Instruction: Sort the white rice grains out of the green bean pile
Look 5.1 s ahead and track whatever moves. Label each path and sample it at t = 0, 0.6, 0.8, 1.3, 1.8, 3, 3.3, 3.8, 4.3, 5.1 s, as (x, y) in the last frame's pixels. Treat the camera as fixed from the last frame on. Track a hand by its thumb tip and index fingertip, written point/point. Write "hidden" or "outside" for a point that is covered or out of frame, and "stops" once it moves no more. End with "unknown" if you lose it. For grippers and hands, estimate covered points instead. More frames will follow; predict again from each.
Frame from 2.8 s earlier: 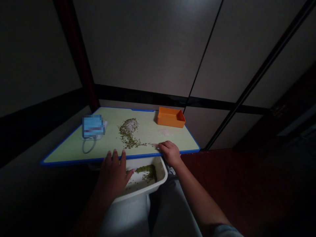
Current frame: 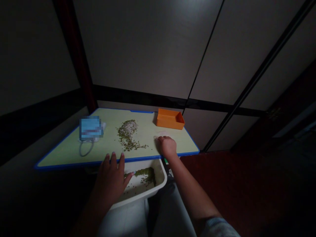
clear pink plastic protractor: (158, 140) (152, 133) (151, 136) (150, 137) (121, 150) (150, 140) (151, 132) (138, 136) (138, 143) (143, 146)
left hand: (130, 172)/(123, 156) (128, 171)/(121, 157) (128, 172)/(121, 157) (129, 172)/(122, 157) (131, 172)/(120, 157) (130, 173)/(120, 157) (131, 172)/(121, 157) (131, 175)/(121, 157) (131, 175)/(123, 156) (127, 175)/(116, 156)
right hand: (159, 140)/(159, 142) (158, 130)/(158, 132) (155, 134)/(155, 135) (155, 134)/(156, 136) (126, 147)/(130, 145) (151, 138)/(155, 138) (153, 127)/(155, 129) (139, 132)/(141, 131) (138, 137)/(141, 137) (144, 139)/(148, 143)

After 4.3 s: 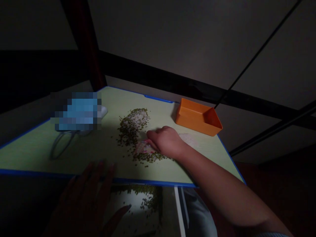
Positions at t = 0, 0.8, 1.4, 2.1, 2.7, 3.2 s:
clear pink plastic protractor: (146, 147) (152, 157) (146, 160) (141, 173) (140, 153) (122, 147)
left hand: (124, 206)/(115, 172) (116, 208)/(103, 171) (111, 208)/(97, 171) (111, 207)/(95, 170) (108, 208)/(90, 171) (106, 212)/(84, 174)
right hand: (145, 139)/(151, 138) (154, 147)/(159, 153) (151, 152)/(157, 156) (143, 163)/(151, 167) (146, 147)/(153, 151) (128, 142)/(136, 143)

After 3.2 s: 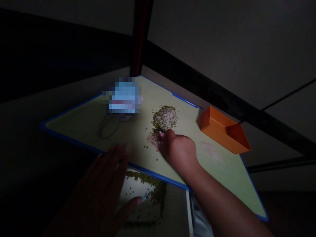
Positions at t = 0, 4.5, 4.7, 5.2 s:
clear pink plastic protractor: (155, 140) (196, 161) (194, 165) (203, 166)
left hand: (139, 197)/(130, 157) (144, 186)/(144, 152) stops
right hand: (163, 137)/(167, 139) (197, 152)/(198, 157) (195, 156)/(197, 161) (202, 158)/(209, 165)

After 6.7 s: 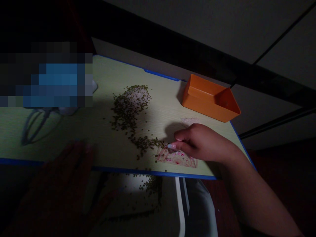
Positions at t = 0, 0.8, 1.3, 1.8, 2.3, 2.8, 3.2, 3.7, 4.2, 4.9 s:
clear pink plastic protractor: (177, 157) (167, 160) (162, 156) (164, 152) (160, 152) (156, 153) (154, 154) (156, 154) (159, 151) (154, 146)
left hand: (115, 190)/(93, 148) (111, 189)/(94, 151) (109, 189)/(92, 152) (112, 188)/(94, 152) (111, 189)/(94, 154) (111, 190)/(94, 154) (113, 192)/(92, 154) stops
right hand: (172, 146)/(183, 151) (161, 151)/(174, 154) (157, 146)/(169, 149) (159, 142)/(171, 147) (156, 141)/(167, 147) (153, 141)/(166, 148) (152, 143)/(164, 150) (154, 141)/(166, 150) (158, 136)/(166, 146) (152, 133)/(161, 140)

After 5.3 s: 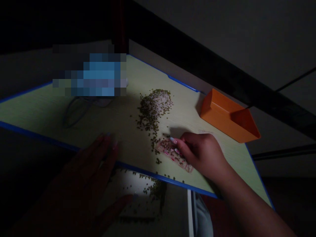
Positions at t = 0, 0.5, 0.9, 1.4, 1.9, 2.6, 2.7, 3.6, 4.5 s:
clear pink plastic protractor: (174, 153) (173, 152) (169, 150) (168, 154) (164, 166) (172, 164) (172, 162) (162, 162) (196, 159)
right hand: (174, 141)/(182, 152) (174, 140)/(181, 151) (170, 139)/(176, 147) (167, 143)/(175, 150) (165, 154)/(173, 160) (174, 152)/(181, 158) (174, 150)/(180, 156) (161, 150)/(171, 157) (189, 155)/(194, 154)

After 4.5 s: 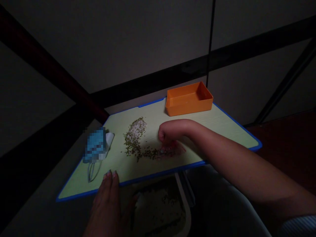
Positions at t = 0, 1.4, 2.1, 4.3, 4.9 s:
clear pink plastic protractor: (171, 149) (161, 146) (168, 132) (181, 142) (184, 145)
left hand: (131, 198)/(115, 175) (131, 195)/(114, 175) (131, 194)/(115, 175) (142, 190)/(122, 171) (142, 190)/(122, 170)
right hand: (163, 150)/(168, 147) (154, 144)/(162, 140) (162, 128)/(168, 128) (171, 144)/(176, 138) (177, 149)/(180, 142)

